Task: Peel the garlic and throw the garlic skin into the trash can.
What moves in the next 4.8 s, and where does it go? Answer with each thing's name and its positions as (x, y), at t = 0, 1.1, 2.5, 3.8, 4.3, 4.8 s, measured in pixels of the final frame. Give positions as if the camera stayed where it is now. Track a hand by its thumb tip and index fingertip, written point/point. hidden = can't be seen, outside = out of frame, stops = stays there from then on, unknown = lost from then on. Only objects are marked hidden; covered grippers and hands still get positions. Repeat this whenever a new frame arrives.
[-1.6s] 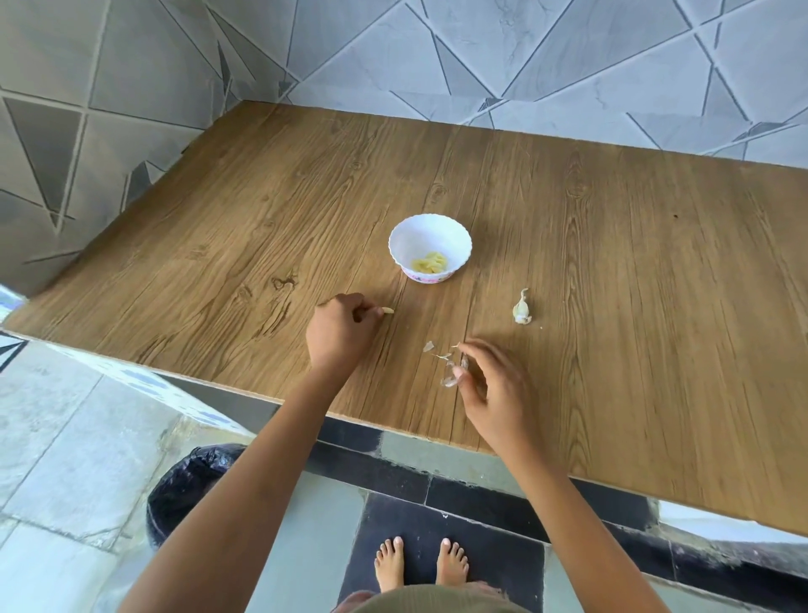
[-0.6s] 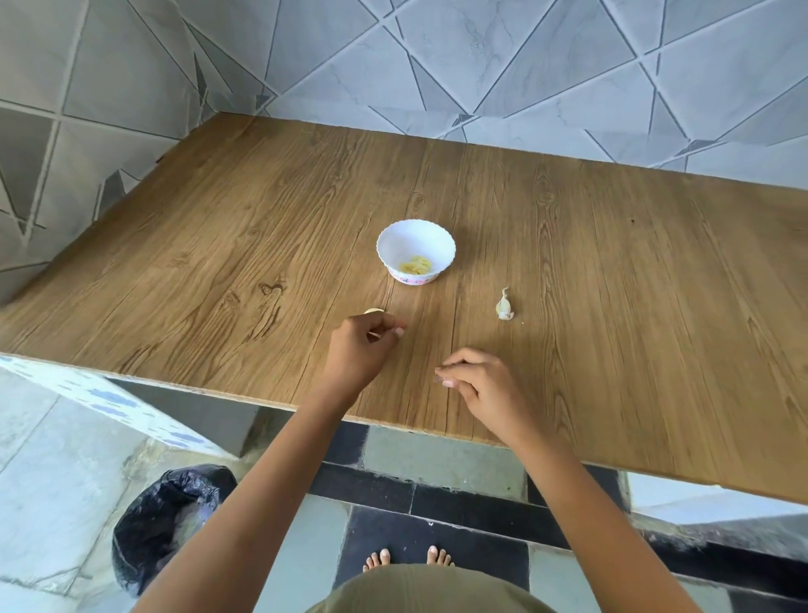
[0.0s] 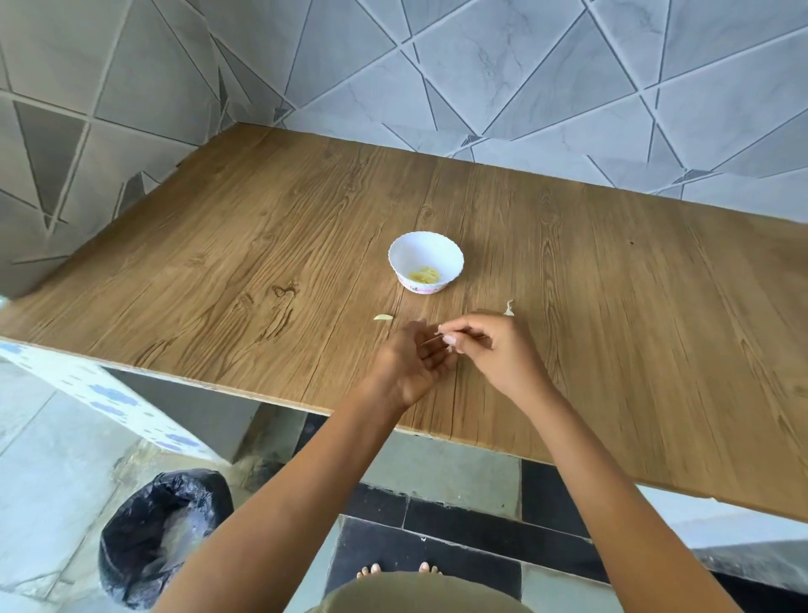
garlic skin pieces: (438, 335) (405, 347) (373, 388) hidden hidden hidden
left hand: (427, 323)/(447, 330) (400, 323)/(427, 323) (356, 363)/(390, 354) (36, 532)/(49, 520) (137, 536)/(157, 526) (129, 523)/(136, 513)
right hand: (450, 337)/(438, 329) (449, 372)/(452, 367) (384, 385)/(389, 381) (80, 499)/(70, 508) (169, 515)/(174, 514) (145, 523)/(158, 529)

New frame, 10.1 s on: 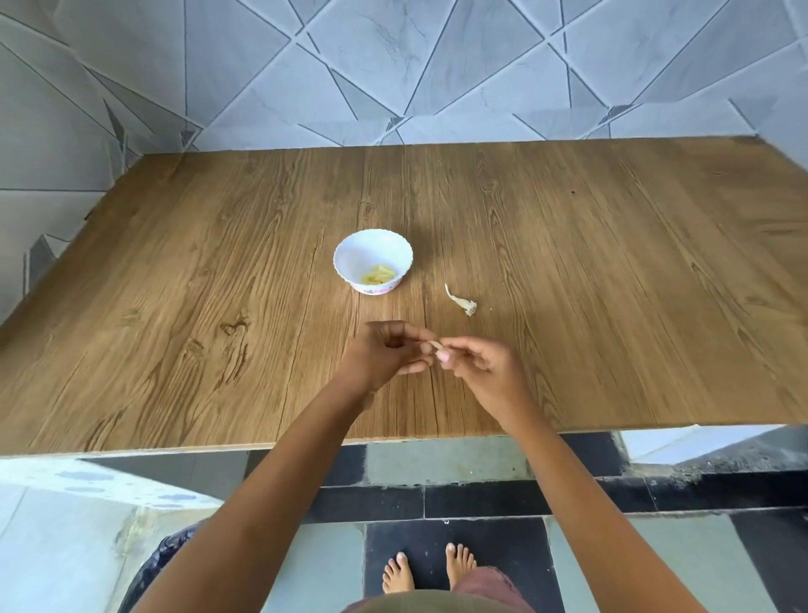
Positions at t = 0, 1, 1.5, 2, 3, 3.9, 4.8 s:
left hand: (429, 349)/(435, 341) (429, 350)/(429, 350) (425, 347)/(432, 351) (412, 345)/(415, 352) (419, 343)/(424, 333) stops
right hand: (439, 356)/(436, 341) (436, 354)/(432, 361) (440, 348)/(437, 355) (430, 353)/(432, 351) (436, 347)/(433, 337) (437, 338)/(433, 343) (436, 337)/(433, 328)

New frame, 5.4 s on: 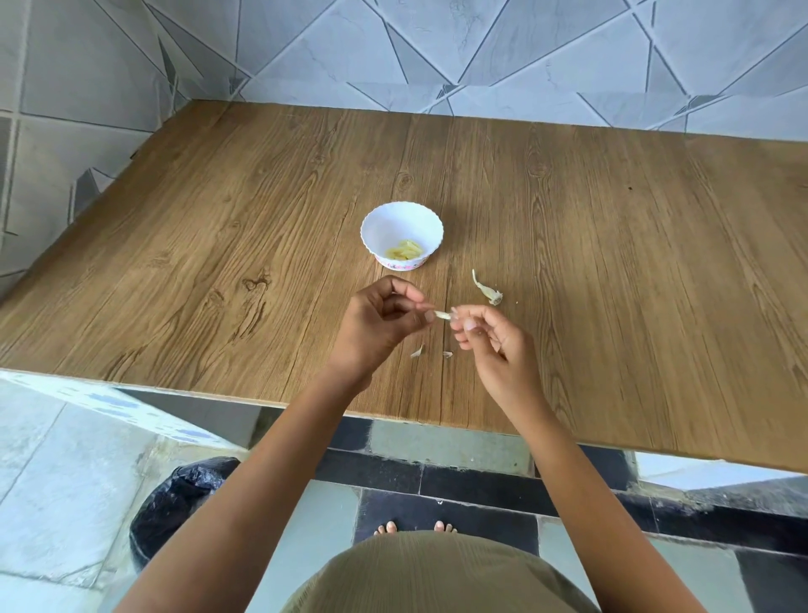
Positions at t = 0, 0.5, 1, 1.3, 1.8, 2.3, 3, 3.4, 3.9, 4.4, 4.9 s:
garlic clove: (443, 315) (435, 325) (430, 319) (433, 314) (428, 320) (424, 322) (423, 320) (379, 305) (376, 313) (373, 312) hidden
garlic skin pieces: (417, 353) (417, 353) (417, 353) (417, 353) (417, 353) (417, 353) (437, 345) (441, 356) (441, 356) (411, 359) (397, 320)
left hand: (432, 320)/(422, 303) (433, 327)/(424, 314) (422, 321)/(423, 309) (421, 324)/(427, 310) (421, 323)/(413, 311) (411, 324)/(405, 309) (414, 326)/(407, 314) (370, 309)/(376, 302) (366, 322)/(373, 314) (362, 329)/(369, 324) (392, 305)/(413, 311)
right hand: (463, 321)/(450, 318) (440, 332)/(436, 326) (455, 321)/(460, 348) (445, 322)/(441, 313) (437, 322)/(440, 320) (436, 326)/(441, 328) (446, 338)/(442, 340) (450, 349)/(449, 331) (460, 365)/(476, 340) (424, 367)/(405, 347) (415, 321)/(403, 309)

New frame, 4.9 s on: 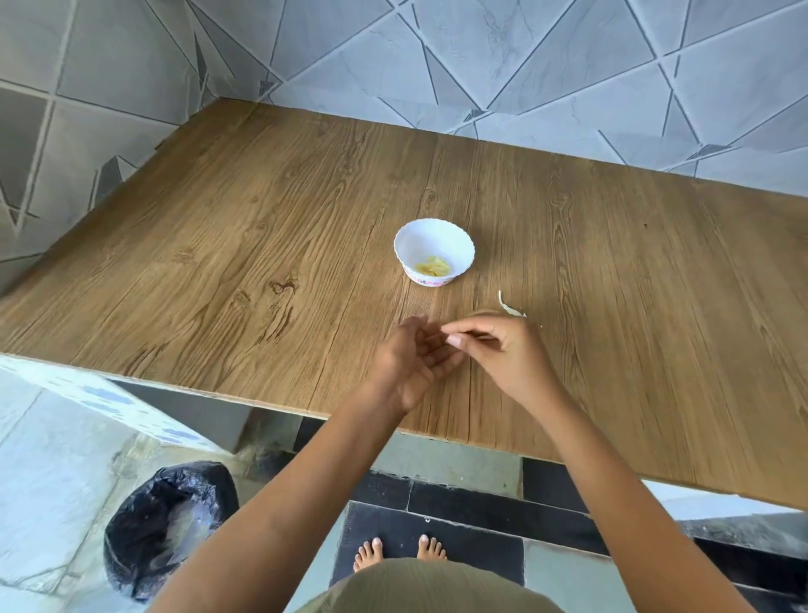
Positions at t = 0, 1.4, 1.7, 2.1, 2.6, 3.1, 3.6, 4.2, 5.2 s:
garlic skin pieces: (437, 336) (363, 350) (373, 348) (382, 349) (411, 359) (341, 382) outside hidden hidden
left hand: (426, 320)/(448, 328) (355, 323)/(382, 319) (365, 325)/(392, 321) (374, 327)/(403, 324) (404, 334)/(431, 334) (332, 358)/(354, 348) outside/(3, 525) (115, 536)/(115, 531) (137, 529)/(151, 514)
right hand: (451, 338)/(441, 326) (414, 369)/(414, 345) (447, 385)/(442, 370) (441, 368)/(442, 373) (429, 350)/(435, 351) (403, 351)/(389, 343) (67, 494)/(51, 489) (153, 506)/(153, 507) (144, 533)/(157, 538)

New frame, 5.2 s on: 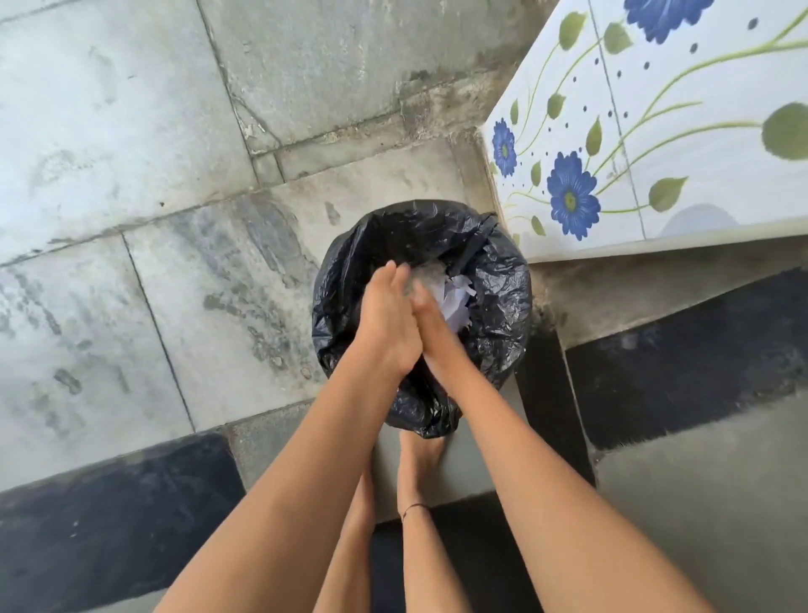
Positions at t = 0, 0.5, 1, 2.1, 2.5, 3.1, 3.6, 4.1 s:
left hand: (400, 274)/(424, 266) (523, 383)/(508, 307) unknown
right hand: (399, 289)/(393, 294) (716, 420)/(692, 359) unknown

